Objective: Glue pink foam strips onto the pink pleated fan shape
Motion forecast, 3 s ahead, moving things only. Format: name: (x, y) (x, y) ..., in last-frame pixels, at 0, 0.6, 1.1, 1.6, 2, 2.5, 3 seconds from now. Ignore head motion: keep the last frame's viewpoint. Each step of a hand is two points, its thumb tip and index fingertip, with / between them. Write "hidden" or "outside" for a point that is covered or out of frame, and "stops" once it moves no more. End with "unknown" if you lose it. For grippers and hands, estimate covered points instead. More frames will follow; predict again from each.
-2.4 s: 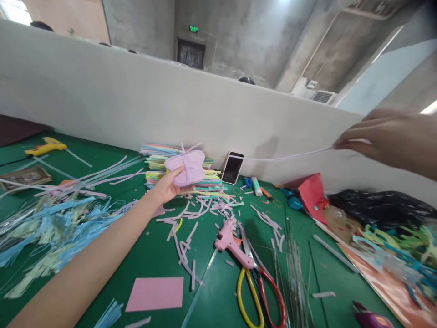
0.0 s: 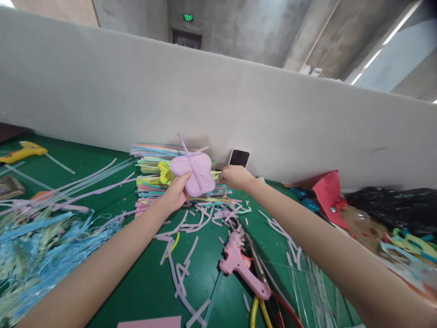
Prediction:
pink pleated fan shape: (193, 173) hidden hidden (151, 188) (184, 225) (183, 236) (178, 234)
pink hot glue gun: (239, 262) (239, 262) (239, 262) (239, 262) (239, 262) (239, 262) (243, 251)
small bunch of pink foam strips: (216, 175) (234, 175) (196, 214) (140, 274) (96, 296) stops
right hand: (221, 185)/(219, 178) (251, 173)/(248, 164) unknown

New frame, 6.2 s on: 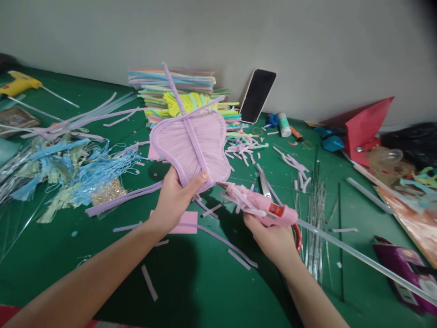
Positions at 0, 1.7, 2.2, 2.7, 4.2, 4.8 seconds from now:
pink pleated fan shape: (192, 149) (191, 149) (193, 148) (192, 151) hidden (178, 146)
pink hot glue gun: (263, 206) hidden (274, 200) hidden (257, 190) (257, 190)
long pink foam strip: (195, 226) (195, 226) (195, 226) (195, 226) (185, 217) (274, 162)

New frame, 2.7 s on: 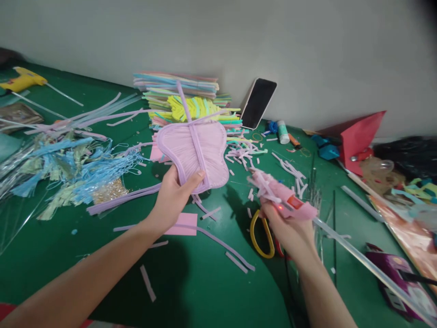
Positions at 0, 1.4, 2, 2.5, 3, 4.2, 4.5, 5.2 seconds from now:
pink pleated fan shape: (195, 155) hidden (183, 149) (193, 155) (203, 160) (195, 156) (190, 154) (192, 153)
pink hot glue gun: hidden (256, 194) (256, 194) (256, 194) (255, 192) (282, 202) (257, 210) (252, 211)
long pink foam strip: (193, 227) (186, 218) (275, 169) (232, 239) (206, 223) stops
pink rectangular card: (180, 224) (180, 224) (180, 224) (180, 224) (181, 223) (133, 208) stops

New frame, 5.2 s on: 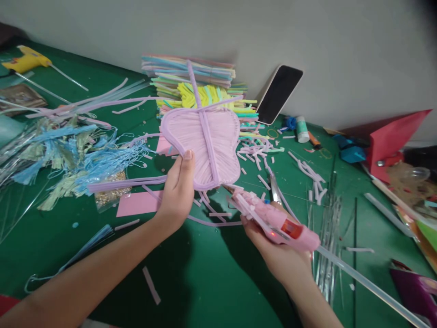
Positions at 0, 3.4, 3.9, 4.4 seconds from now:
pink pleated fan shape: (204, 147) (191, 141) (161, 123) (202, 155)
pink hot glue gun: (276, 221) (289, 191) stops
long pink foam strip: (215, 225) (215, 225) (202, 219) (299, 213)
left hand: (189, 152)/(196, 147) (165, 132)/(184, 133) (137, 117)/(159, 125) (183, 148)/(198, 151)
right hand: (247, 217)/(253, 219) (245, 204)/(245, 201) (205, 217)/(199, 225) (298, 225)/(300, 226)

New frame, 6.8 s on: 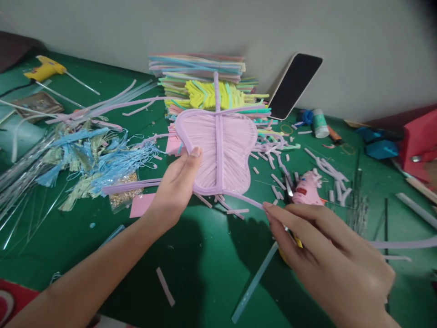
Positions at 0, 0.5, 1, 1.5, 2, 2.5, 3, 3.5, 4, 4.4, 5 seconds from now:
pink pleated fan shape: (218, 151) (220, 152) (221, 152) (228, 159) (235, 157) (257, 135) (248, 148) (244, 150) (238, 152) (235, 156) (235, 157)
long pink foam strip: (273, 210) (272, 210) (277, 210) (289, 210) (312, 208) (320, 208) (325, 211) (305, 208) (289, 204) (280, 204) (287, 204)
right hand: (277, 215)/(271, 210) (282, 217)/(270, 210) (287, 217)/(268, 207) (291, 216)/(274, 209) (293, 211)/(269, 200) (304, 203)/(289, 195) (307, 203)/(296, 187) (304, 212)/(293, 222) (306, 210)/(295, 215) (305, 218)/(284, 206) (287, 205)/(285, 198)

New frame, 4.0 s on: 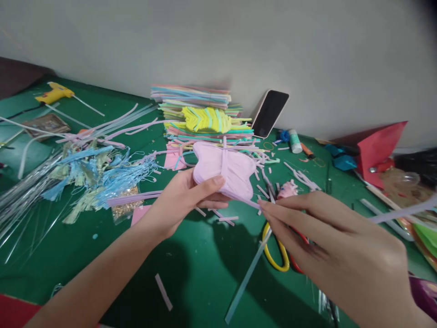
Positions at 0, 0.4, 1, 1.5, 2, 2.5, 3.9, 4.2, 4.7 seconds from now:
long pink foam strip: (265, 209) (259, 209) (263, 209) (259, 205) (257, 205) (253, 208) (250, 206) (254, 206) (256, 207)
right hand: (273, 211)/(267, 216) (275, 218)/(259, 209) (262, 209)/(259, 203) (265, 208)/(264, 209) (272, 217)/(264, 209) (269, 220)/(258, 217) (263, 207)/(254, 209) (261, 205)/(254, 211) (249, 206)/(244, 207)

